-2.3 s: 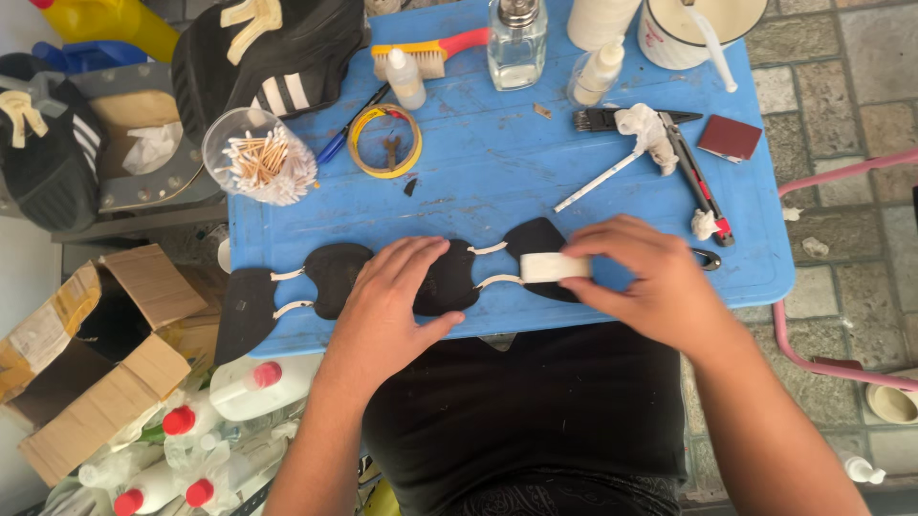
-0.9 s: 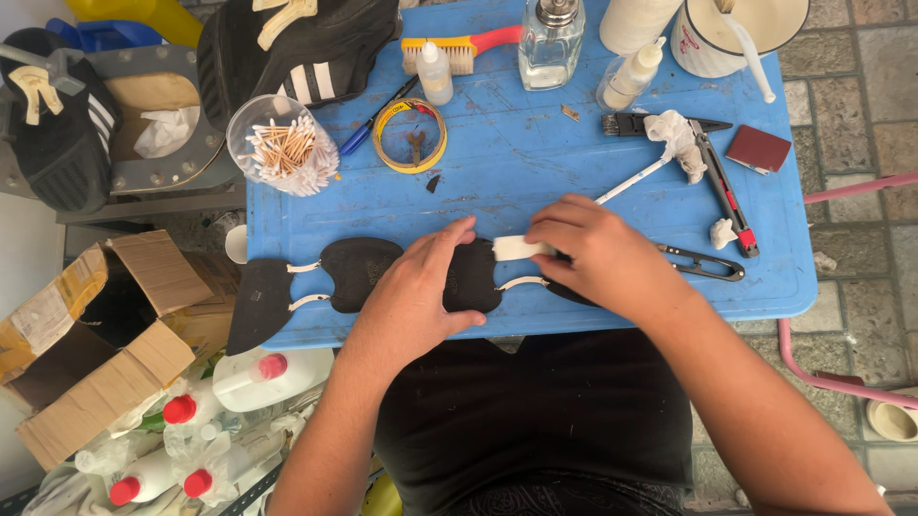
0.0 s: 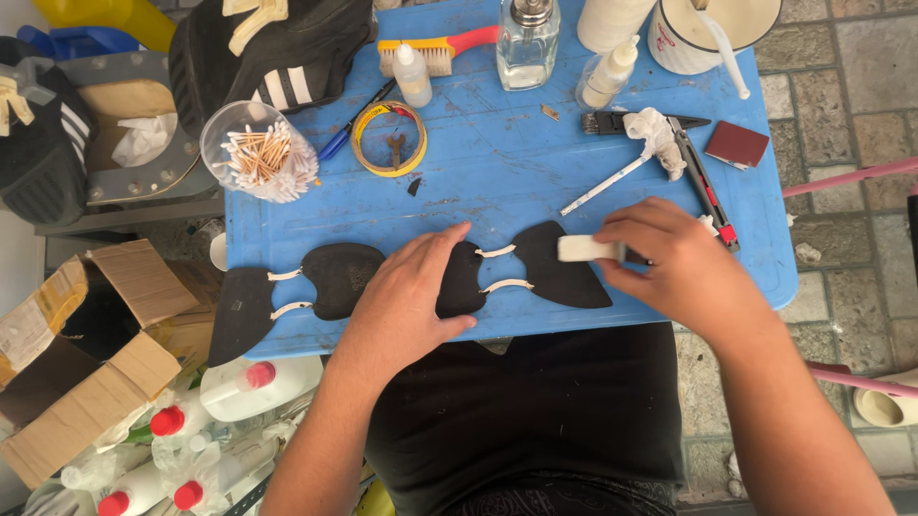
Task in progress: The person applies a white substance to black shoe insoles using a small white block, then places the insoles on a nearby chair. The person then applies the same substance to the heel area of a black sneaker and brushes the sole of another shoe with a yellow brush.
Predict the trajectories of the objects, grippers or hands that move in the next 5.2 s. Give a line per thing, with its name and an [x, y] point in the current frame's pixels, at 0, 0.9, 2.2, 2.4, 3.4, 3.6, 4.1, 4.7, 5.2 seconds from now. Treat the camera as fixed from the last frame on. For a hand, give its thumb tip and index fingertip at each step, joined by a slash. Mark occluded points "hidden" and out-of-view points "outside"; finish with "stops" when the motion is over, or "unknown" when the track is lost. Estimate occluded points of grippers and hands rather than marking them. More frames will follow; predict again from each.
small white block: [588, 249] [618, 290] [589, 203] [601, 196] [542, 234] [539, 225] [545, 225] [540, 213] [543, 214]
black insole with white connecting strips: [502, 269] [499, 275] [470, 213] [464, 161] [490, 203] stops
left hand: [471, 327]/[462, 225] [475, 328]/[457, 218] [508, 198]/[408, 134] [502, 147]/[386, 93] [524, 313]/[470, 238] stops
right hand: [595, 263]/[595, 235] [634, 311]/[637, 282] [604, 221]/[619, 200] [619, 216]/[633, 197] [562, 251]/[548, 229] [558, 239]/[549, 213] [563, 239]/[552, 213] [554, 227]/[545, 208] [561, 230]/[550, 211]

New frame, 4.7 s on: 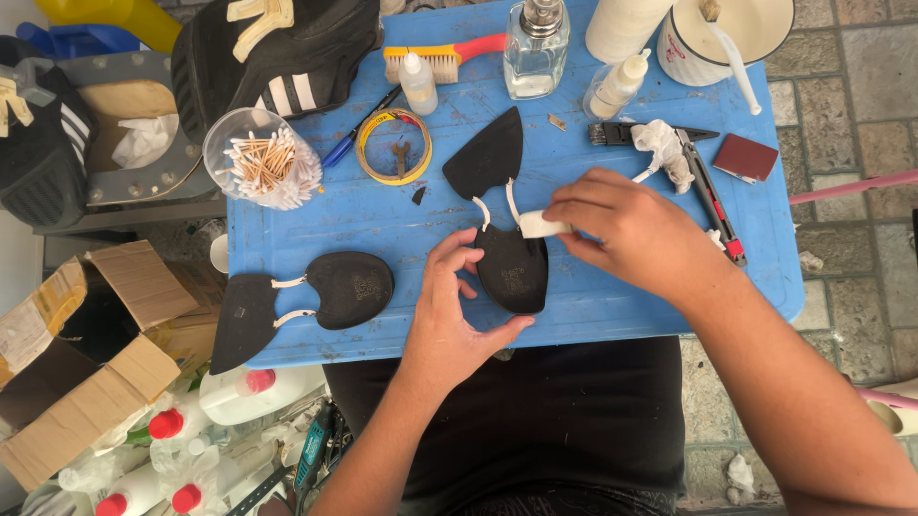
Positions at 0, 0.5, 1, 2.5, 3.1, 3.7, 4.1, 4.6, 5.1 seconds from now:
small white block: [545, 224] [548, 225] [554, 265] [559, 274] [565, 264] [565, 254] stops
black insole with white connecting strips: [498, 209] [499, 209] [498, 209] [492, 227] stops
left hand: [529, 321]/[477, 251] [530, 320]/[476, 250] [532, 321]/[478, 251] [502, 324]/[546, 219] [505, 304]/[539, 216] [507, 307]/[541, 221] [521, 305]/[536, 212] [512, 291]/[536, 200] [503, 283]/[532, 200]
right hand: [559, 238]/[550, 219] [566, 241]/[555, 222] [566, 286]/[560, 264] [574, 293]/[561, 268] [581, 286]/[571, 258] [580, 273]/[568, 249] [569, 286]/[565, 257] [563, 279]/[560, 250] [576, 280]/[561, 260]

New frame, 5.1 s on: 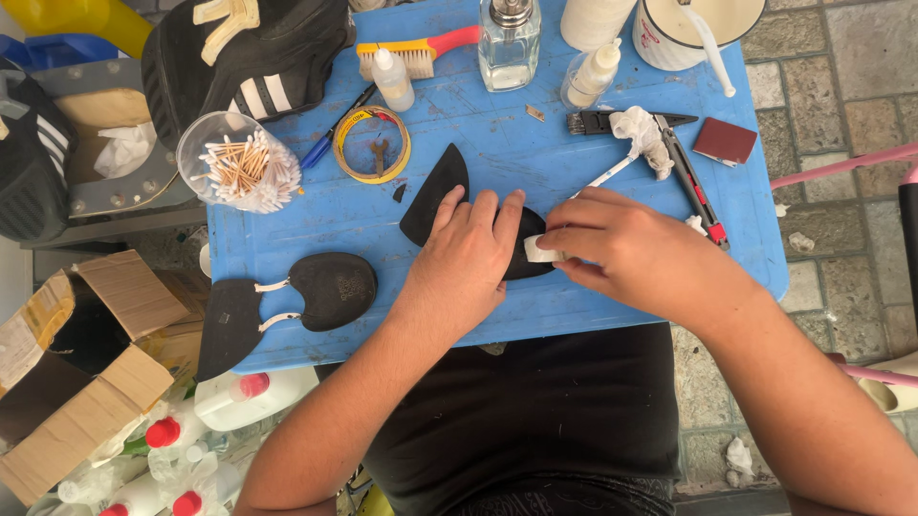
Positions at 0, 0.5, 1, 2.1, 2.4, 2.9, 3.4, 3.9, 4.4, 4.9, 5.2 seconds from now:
small white block: [544, 249] [562, 249] [577, 259] [568, 255] [558, 224] [544, 217] [539, 254] [536, 219] [516, 277] [530, 236] [534, 223]
black insole with white connecting strips: [473, 221] [474, 223] [476, 227] [474, 274] [471, 273] [464, 268] [472, 273] [467, 263] stops
left hand: [491, 277]/[516, 193] [490, 278]/[515, 197] [508, 297]/[511, 202] [554, 287]/[485, 227] [551, 287]/[485, 223] [552, 276]/[466, 231] [504, 234]/[495, 201] [492, 209]/[471, 202] [490, 212]/[469, 210] [482, 255]/[431, 204] [463, 343]/[428, 226]
right hand: [561, 271]/[545, 251] [574, 268]/[560, 243] [586, 280]/[578, 256] [576, 279]/[564, 256] [579, 259]/[558, 233] [557, 235]/[549, 210] [556, 287]/[547, 256] [552, 246]/[547, 218] [525, 296]/[526, 266] [540, 257]/[539, 233] [548, 243]/[546, 217]

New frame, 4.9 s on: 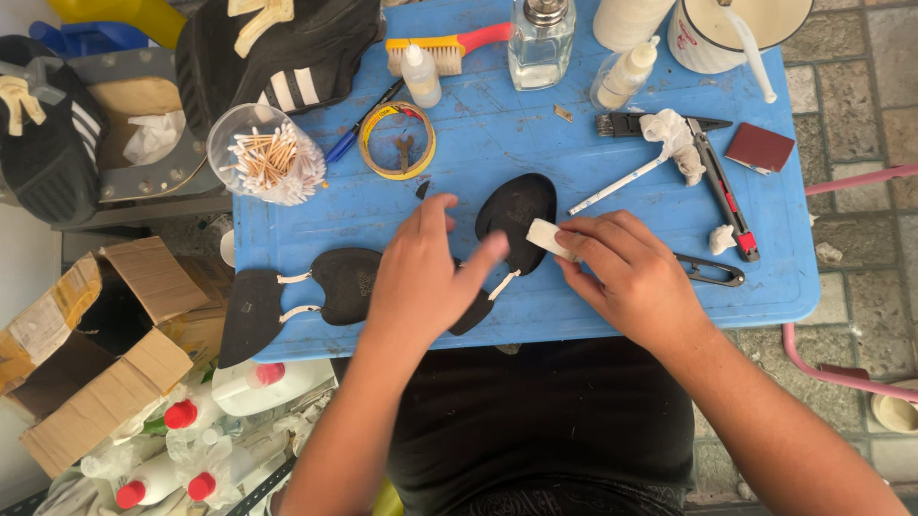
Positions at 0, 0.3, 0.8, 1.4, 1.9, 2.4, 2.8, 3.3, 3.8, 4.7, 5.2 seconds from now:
small white block: [551, 238] [556, 224] [534, 273] [527, 274] [518, 235] [496, 229] [503, 214] [538, 192] [536, 208] [539, 205] [522, 205]
left hand: [501, 255]/[452, 202] [478, 342]/[448, 223] [497, 340]/[455, 214] [493, 348]/[452, 225] [496, 348]/[460, 239] [497, 349]/[458, 244] [498, 350]/[457, 242] [497, 349]/[454, 242] [547, 280]/[510, 177] [543, 278]/[497, 181] [539, 282]/[495, 180]
right hand: [560, 260]/[560, 235] [569, 245]/[568, 220] [543, 296]/[549, 268] [540, 293]/[542, 272] [545, 251]/[535, 228] [539, 227]/[508, 215] [552, 218]/[522, 206] [578, 204]/[552, 183] [544, 242]/[541, 214] [551, 236]/[551, 208] [555, 232]/[535, 203]

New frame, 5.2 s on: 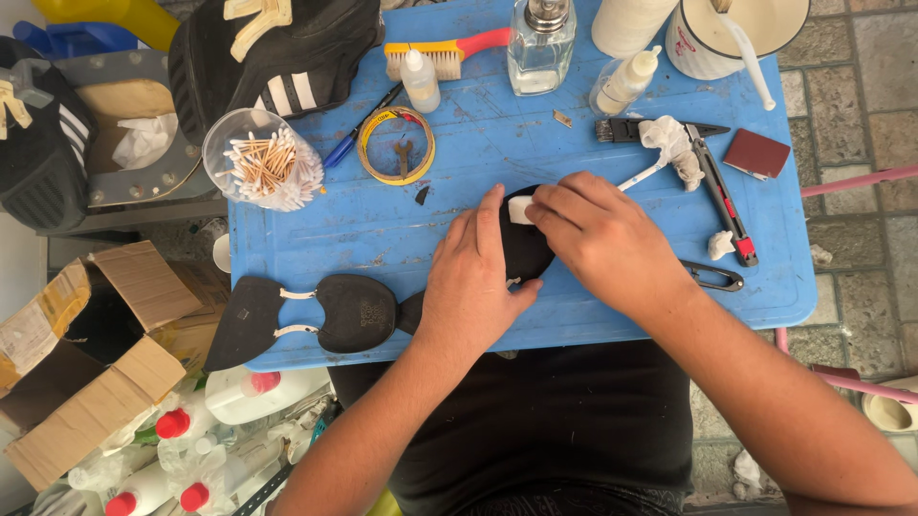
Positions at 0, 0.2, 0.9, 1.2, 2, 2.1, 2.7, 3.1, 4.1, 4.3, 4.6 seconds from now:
small white block: [522, 211] [544, 203] [489, 231] [504, 201] [522, 230] [507, 230] [536, 264] [539, 242] [549, 195] [560, 228] [560, 234]
left hand: [538, 287]/[495, 186] [539, 286]/[495, 186] [538, 287]/[459, 203] [539, 289]/[458, 208] [538, 287]/[480, 214] [538, 282]/[479, 213] [537, 285]/[477, 214] [537, 289]/[479, 216] [536, 285]/[483, 214] [538, 285]/[484, 216] [539, 287]/[477, 211]
right hand: [555, 238]/[536, 209] [568, 238]/[554, 209] [519, 229]/[504, 226] [538, 217]/[518, 195] [535, 257]/[529, 229] [520, 260]/[514, 232] [555, 283]/[539, 264] [571, 249]/[545, 235] [583, 222]/[564, 205] [579, 277]/[570, 241] [577, 262]/[565, 236]

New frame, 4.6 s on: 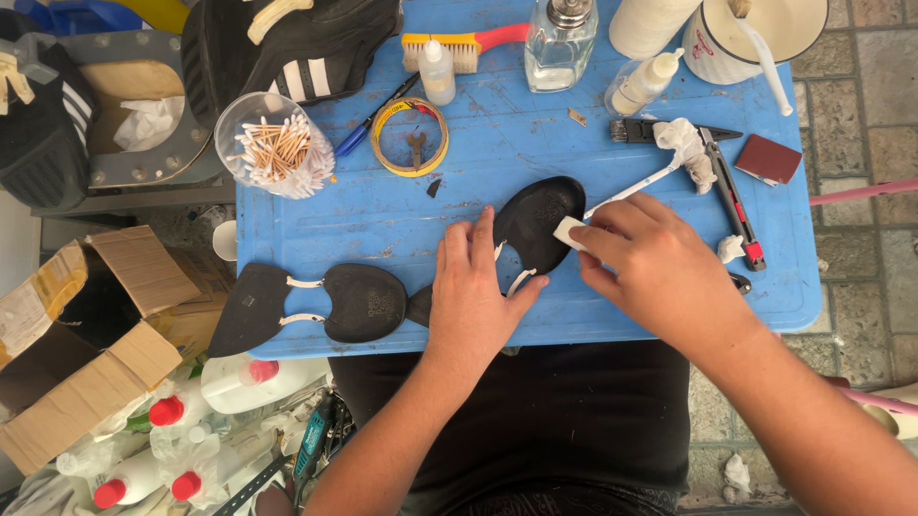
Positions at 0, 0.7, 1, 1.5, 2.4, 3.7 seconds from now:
small white block: [569, 232] [532, 299] [566, 201] [600, 178] [580, 197] [444, 247]
left hand: [544, 285]/[486, 207] [523, 357]/[485, 225] [522, 358]/[485, 226] [556, 319]/[481, 201] [569, 271]/[518, 173] [446, 269]/[434, 198]
right hand: [585, 261]/[575, 235] [544, 322]/[539, 294] [595, 233]/[569, 210] [617, 200]/[600, 183] [598, 212]/[584, 190] [528, 292]/[495, 242]

